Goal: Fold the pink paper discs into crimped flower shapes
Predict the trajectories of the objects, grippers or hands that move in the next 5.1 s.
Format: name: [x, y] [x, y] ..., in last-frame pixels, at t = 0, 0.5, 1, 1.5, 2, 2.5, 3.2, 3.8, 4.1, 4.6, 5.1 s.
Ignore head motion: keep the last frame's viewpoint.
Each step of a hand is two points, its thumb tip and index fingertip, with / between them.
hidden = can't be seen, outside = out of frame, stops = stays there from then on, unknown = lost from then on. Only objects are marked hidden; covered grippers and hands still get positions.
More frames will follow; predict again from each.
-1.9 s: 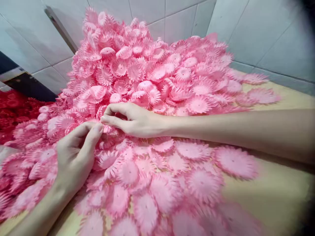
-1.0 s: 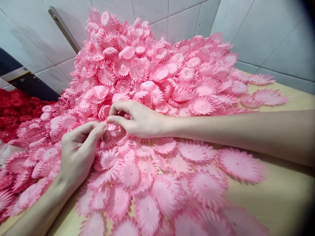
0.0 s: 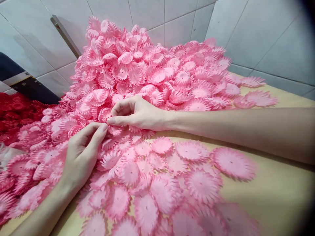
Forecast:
left hand: [107, 127]/[114, 130] [109, 129]/[115, 133] [116, 134]/[116, 134] [107, 129]/[106, 129] [110, 132]/[112, 129] [113, 133]/[114, 130] [106, 131]/[112, 132] [114, 133]/[114, 131] [112, 134]/[112, 132] [111, 131]/[109, 136] [110, 133]/[107, 140]
right hand: [109, 125]/[113, 123] [112, 134]/[113, 122] [109, 122]/[117, 117] [110, 129]/[107, 129] [113, 132]/[112, 126] [114, 130]/[112, 117] [112, 123]/[116, 120] [112, 119]/[114, 123] [109, 121]/[112, 125] [108, 117]/[114, 122] [109, 115]/[115, 119]

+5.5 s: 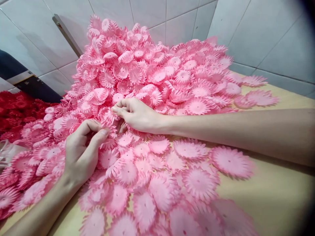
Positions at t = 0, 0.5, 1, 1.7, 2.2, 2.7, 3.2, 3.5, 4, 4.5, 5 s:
pink paper disc stack: [109, 119] [108, 117] [111, 119] [110, 121] [111, 121] [110, 125] [109, 127] [111, 126] [108, 127] [108, 125] [109, 123]
left hand: [105, 130]/[103, 135] [102, 125]/[103, 129] [109, 128]/[111, 127] [108, 127]/[112, 130] [112, 129]/[108, 129] [118, 137]/[118, 133] [115, 135]/[114, 135] [115, 133]/[113, 134] [104, 129]/[107, 134] [104, 128]/[105, 131] [105, 126]/[105, 132]
right hand: [108, 111]/[115, 117] [105, 99]/[121, 112] [113, 118]/[115, 115] [113, 127]/[115, 115] [111, 124]/[119, 112] [107, 134]/[118, 120] [111, 130]/[115, 126] [118, 129]/[115, 123] [109, 135]/[113, 123] [113, 131]/[116, 117] [115, 130]/[117, 118]

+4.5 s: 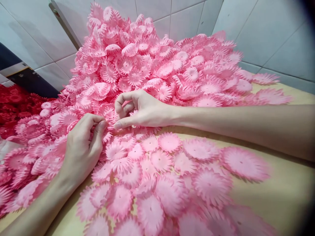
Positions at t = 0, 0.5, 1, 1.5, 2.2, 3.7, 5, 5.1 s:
pink paper disc stack: [111, 121] [112, 119] stops
left hand: [106, 124]/[107, 128] [108, 122]/[107, 129] [106, 125]/[104, 132] [112, 128]/[109, 138] [107, 124]/[104, 138] [110, 121]/[104, 114] [113, 128]/[115, 127] [109, 125]/[110, 126]
right hand: [116, 128]/[120, 113] [118, 127]/[121, 113] [117, 122]/[123, 112] [126, 120]/[124, 113] [129, 119]/[123, 116] [121, 120]/[117, 110] [112, 130]/[115, 118] [111, 127]/[114, 113]

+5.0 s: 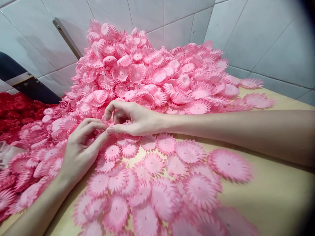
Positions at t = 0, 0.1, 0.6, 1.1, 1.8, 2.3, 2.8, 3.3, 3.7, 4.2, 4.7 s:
pink paper disc stack: [109, 123] [109, 124] [107, 128] [110, 127] [104, 128] [77, 124] hidden hidden hidden hidden hidden
left hand: [109, 133]/[111, 132] [106, 131]/[107, 131] [102, 132]/[99, 139] [105, 133]/[104, 141] [104, 131]/[104, 134] [80, 129]/[80, 137] [48, 106]/[61, 107] [21, 152]/[29, 142] [34, 156]/[38, 150] [36, 151]/[48, 146] [66, 138]/[72, 138]
right hand: [108, 135]/[110, 124] [107, 133]/[110, 119] [106, 121]/[110, 115] [107, 120]/[111, 115] [102, 124]/[107, 116] [78, 110]/[75, 100] [108, 71]/[109, 77] [36, 186]/[35, 159] [94, 127]/[95, 126] [87, 118]/[96, 114] [86, 138]/[84, 140]

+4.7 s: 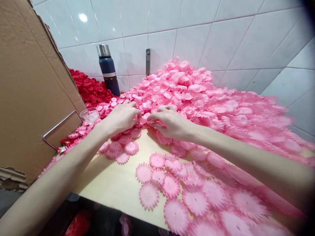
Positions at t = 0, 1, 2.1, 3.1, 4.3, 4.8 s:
pink paper disc stack: hidden hidden [218, 114] [214, 120] [214, 121] [212, 118]
left hand: [139, 118]/[139, 120] [167, 109]/[168, 103] [233, 118]/[226, 125] [218, 119]/[206, 116] [210, 122]/[210, 121] [207, 118]/[201, 116]
right hand: [153, 125]/[149, 125] [196, 223]/[166, 175] [243, 104]/[223, 112] [222, 128]/[217, 118] [225, 120]/[219, 125] [219, 123]/[217, 123]

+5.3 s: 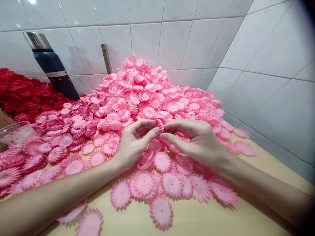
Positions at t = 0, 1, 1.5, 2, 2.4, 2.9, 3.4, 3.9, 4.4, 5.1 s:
pink paper disc stack: [161, 128] [163, 133] [164, 134] [163, 135] [164, 135] [164, 136] [164, 135] [169, 132] [168, 136] hidden
left hand: [161, 129]/[158, 125] [162, 136]/[166, 130] [163, 136]/[167, 130] [160, 133]/[165, 132] [162, 133]/[162, 134] [163, 134]/[161, 138] [164, 133]/[161, 136] [163, 130]/[157, 136] [173, 137]/[166, 138] [170, 111]/[160, 123]
right hand: [162, 136]/[159, 132] [169, 138]/[162, 140] [171, 141]/[163, 140] [168, 141]/[163, 143] [165, 141]/[162, 143] [168, 141]/[168, 145] [173, 140]/[173, 143] [184, 136]/[188, 138] [170, 140]/[171, 143] [175, 128]/[163, 120]

